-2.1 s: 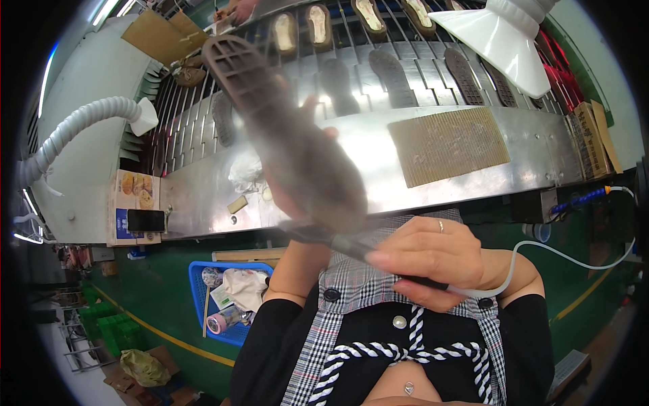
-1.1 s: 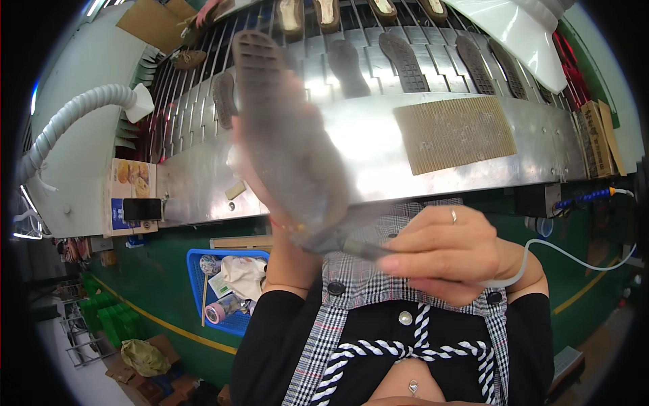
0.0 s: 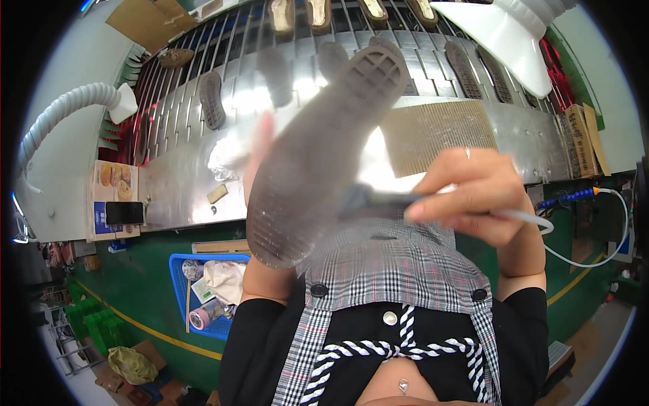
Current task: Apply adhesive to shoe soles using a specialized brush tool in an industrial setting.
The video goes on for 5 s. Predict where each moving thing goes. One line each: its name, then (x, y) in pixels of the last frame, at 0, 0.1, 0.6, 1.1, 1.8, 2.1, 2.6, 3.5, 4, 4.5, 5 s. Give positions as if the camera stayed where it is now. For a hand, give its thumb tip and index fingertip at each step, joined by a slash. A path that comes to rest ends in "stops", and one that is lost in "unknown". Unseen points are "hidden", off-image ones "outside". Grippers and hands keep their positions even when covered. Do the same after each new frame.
black glue brush with feed tube: (406, 203) (411, 224) (432, 171) (468, 143) (392, 163) (372, 209) (355, 225) (362, 231) (383, 220) (405, 203) (425, 207)
brown rubber shoe sole: (322, 157) (322, 161) (323, 163) (306, 168) (331, 159) (282, 130) (223, 145) (254, 140) (299, 135) (325, 153) (334, 156)
left hand: (260, 121)/(331, 111) (258, 123)/(329, 114) (249, 136)/(311, 121) (309, 187)/(301, 149) (315, 168)/(343, 148) (282, 151)/(304, 110) (220, 156)/(232, 101) (222, 136)/(246, 97) (259, 124)/(310, 98) (269, 130)/(340, 117) (259, 142)/(338, 125)
right hand: (445, 235)/(422, 218) (454, 238)/(430, 221) (469, 214)/(449, 195) (505, 187)/(486, 156) (427, 151)/(399, 152) (377, 221)/(367, 192) (370, 245)/(356, 220) (385, 249)/(362, 238) (407, 243)/(386, 238) (436, 240)/(419, 234) (459, 232)/(444, 223)

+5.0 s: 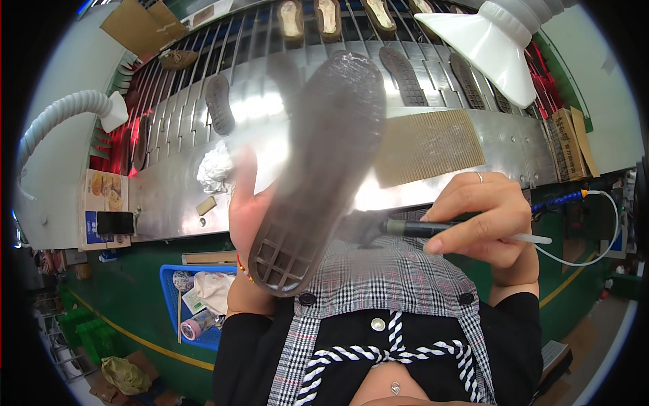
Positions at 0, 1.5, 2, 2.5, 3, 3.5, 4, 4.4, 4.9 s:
black glue brush with feed tube: (416, 229) (365, 154) (332, 158) (318, 143) (309, 143) (291, 146) (304, 235) (320, 232) (318, 243)
brown rubber shoe sole: (322, 171) (205, 135) (187, 124) stops
brown rubber shoe sole: (141, 141) (141, 141) (141, 141) (141, 141) (159, 132) (214, 163) (240, 125) (207, 138) (213, 145)
left hand: (244, 158)/(325, 141) (151, 122)/(181, 106) (155, 156)/(141, 164) (153, 157)/(139, 166) (166, 136)/(167, 131) (199, 167)/(216, 140) (225, 153)/(250, 111) (212, 163)/(214, 108) (177, 154)/(201, 105)
right hand: (452, 256)/(435, 246) (387, 175)/(373, 158) (333, 189)/(323, 172) (323, 173)/(311, 156) (313, 168)/(303, 154) (307, 171)/(286, 149) (327, 250)/(304, 221) (333, 244)/(311, 214) (329, 259)/(301, 239)

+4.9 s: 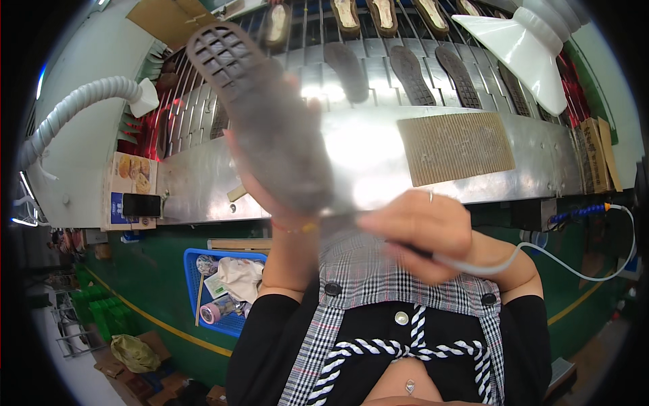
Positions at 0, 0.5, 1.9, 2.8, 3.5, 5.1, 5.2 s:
black glue brush with feed tube: (380, 228) (387, 223) (453, 157) (391, 217) (375, 227) (420, 221) (421, 188)
brown rubber shoe sole: (269, 122) (306, 132) (308, 147) (315, 128) (271, 126) (347, 154) (351, 155)
left hand: (225, 130)/(253, 83) (282, 119)/(325, 92) (280, 160)/(315, 138) (313, 144)/(347, 118) (265, 145)/(300, 97) (302, 128)/(354, 116) (304, 129)/(361, 119)
right hand: (387, 246)/(366, 222) (413, 235)/(390, 222) (491, 196)/(467, 163) (395, 229)/(384, 205) (393, 239)/(378, 219) (442, 235)/(426, 220) (452, 226)/(435, 209)

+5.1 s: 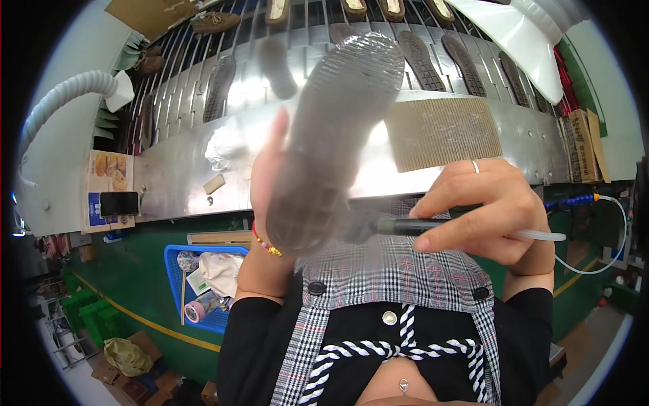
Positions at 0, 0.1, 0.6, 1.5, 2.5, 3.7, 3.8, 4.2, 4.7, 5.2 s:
black glue brush with feed tube: (416, 227) (418, 187) (440, 189) (406, 104) (343, 121) (372, 168) (377, 187) (369, 273) (364, 271) (370, 261)
brown rubber shoe sole: (330, 142) (333, 144) (340, 153) (272, 114) (187, 98) stops
brown rubber shoe sole: (147, 120) (147, 120) (147, 120) (147, 120) (147, 120) (307, 118) (311, 118) (271, 127) (234, 141) (264, 140)
left hand: (276, 114)/(337, 99) (278, 115)/(345, 102) (265, 132)/(335, 110) (213, 113)/(249, 91) (164, 130)/(150, 139) (287, 131)/(307, 90) (295, 134)/(309, 89) (237, 146)/(260, 87) (176, 163)/(195, 93) (205, 134)/(249, 83)
right hand: (442, 244)/(423, 226) (454, 234)/(433, 213) (474, 212)/(455, 197) (400, 136)/(390, 128) (347, 152)/(335, 137) (391, 199)/(375, 156) (389, 214)/(376, 172) (403, 279)/(385, 250) (394, 277)/(374, 256) (397, 269)/(374, 252)

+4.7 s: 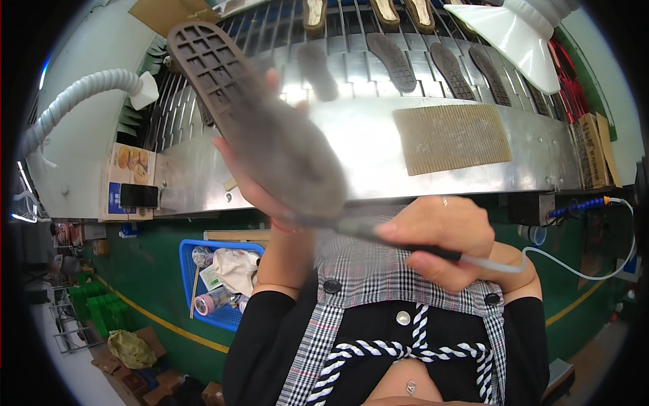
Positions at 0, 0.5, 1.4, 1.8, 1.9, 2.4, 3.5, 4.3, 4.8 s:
black glue brush with feed tube: (377, 234) (382, 227) (414, 211) (425, 175) (428, 191) (441, 139) (420, 128) (450, 135) (418, 138)
brown rubber shoe sole: (264, 127) (289, 130) (336, 145) (347, 150) (346, 153) (324, 151) (363, 207) (370, 161) (369, 144)
left hand: (211, 141)/(233, 84) (237, 121)/(278, 81) (293, 112)/(355, 109) (281, 119)/(349, 108) (280, 122)/(346, 109) (294, 146)/(315, 128) (367, 189)/(386, 182) (379, 156)/(407, 157) (375, 142)/(384, 132)
right hand: (405, 244)/(386, 217) (407, 238)/(386, 216) (451, 231)/(427, 215) (462, 210)/(439, 194) (467, 209)/(444, 192) (485, 172)/(459, 141) (473, 130)/(440, 119) (480, 139)/(461, 134) (455, 136)/(431, 133)

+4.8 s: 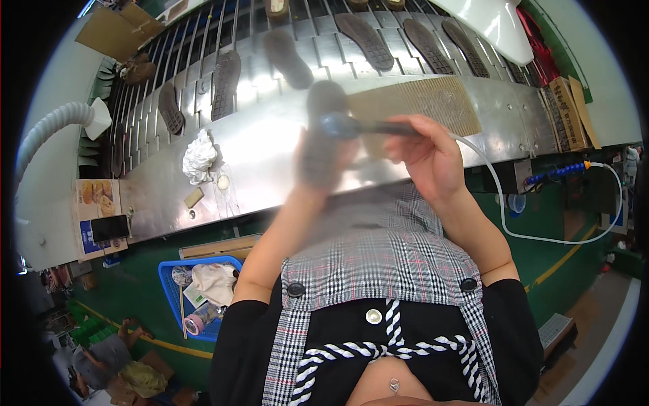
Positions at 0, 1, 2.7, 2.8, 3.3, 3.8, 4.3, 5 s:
black glue brush with feed tube: (377, 127) (323, 222) (337, 235) (340, 239) (365, 217) (388, 185) (415, 166) (400, 84)
brown rubber shoe sole: (324, 137) (208, 118) (236, 132) (238, 130) (270, 140) (289, 144) (288, 147) (267, 158)
left hand: (333, 133)/(342, 119) (215, 151)/(226, 96) (205, 127)/(235, 92) (205, 127)/(238, 92) (223, 127)/(277, 104) (218, 139)/(285, 107) (204, 155)/(273, 120) (252, 159)/(289, 117)
right hand: (421, 119)/(392, 119) (342, 234)/(320, 203) (369, 249)/(340, 249) (371, 249)/(343, 248) (398, 245)/(377, 232) (433, 232)/(412, 214) (464, 195)/(438, 180) (430, 127)/(408, 99)

